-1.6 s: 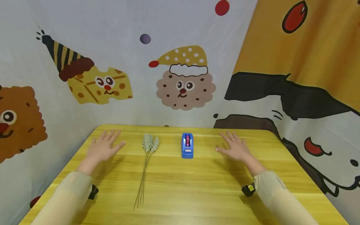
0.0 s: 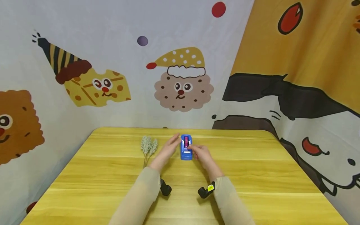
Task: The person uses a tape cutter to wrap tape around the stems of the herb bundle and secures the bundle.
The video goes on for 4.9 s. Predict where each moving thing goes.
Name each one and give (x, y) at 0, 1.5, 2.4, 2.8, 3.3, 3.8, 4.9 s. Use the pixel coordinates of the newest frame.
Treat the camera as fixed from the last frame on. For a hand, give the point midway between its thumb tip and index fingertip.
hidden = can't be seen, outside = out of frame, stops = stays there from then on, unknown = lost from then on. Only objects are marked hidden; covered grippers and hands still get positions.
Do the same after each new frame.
left hand: (181, 136) (184, 143) stops

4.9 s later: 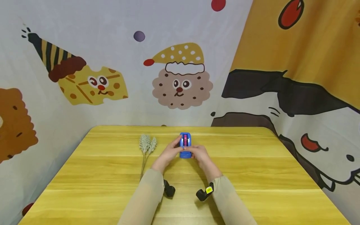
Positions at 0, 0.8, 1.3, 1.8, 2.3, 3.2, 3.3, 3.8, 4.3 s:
clear tape strip: hidden hidden (186, 152) (186, 154) (186, 156) (187, 162) (187, 162) (187, 164) (187, 166)
right hand: (186, 149) (186, 153) (186, 155) (187, 159) (187, 163) (188, 174) (188, 174) (188, 179) (188, 181)

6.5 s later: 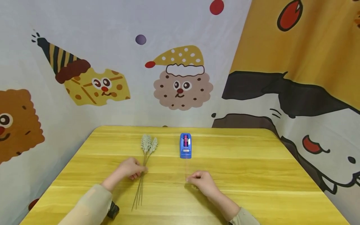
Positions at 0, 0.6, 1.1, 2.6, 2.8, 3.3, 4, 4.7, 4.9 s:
pale green herb bundle: (145, 161) (145, 161) (144, 161) (144, 148) (148, 147) (173, 182) (188, 193) (204, 169) (203, 169)
left hand: (144, 173) (142, 174) (144, 171) (137, 160) (139, 161) (150, 183) (167, 189) (182, 176) (184, 176)

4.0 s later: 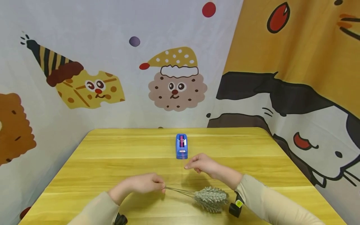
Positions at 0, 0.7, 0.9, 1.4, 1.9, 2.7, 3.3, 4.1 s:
pale green herb bundle: (186, 193) (200, 168) stops
left hand: (165, 190) (179, 177) stops
right hand: (186, 170) (184, 170) (184, 173) (184, 178) (184, 179) (185, 174) stops

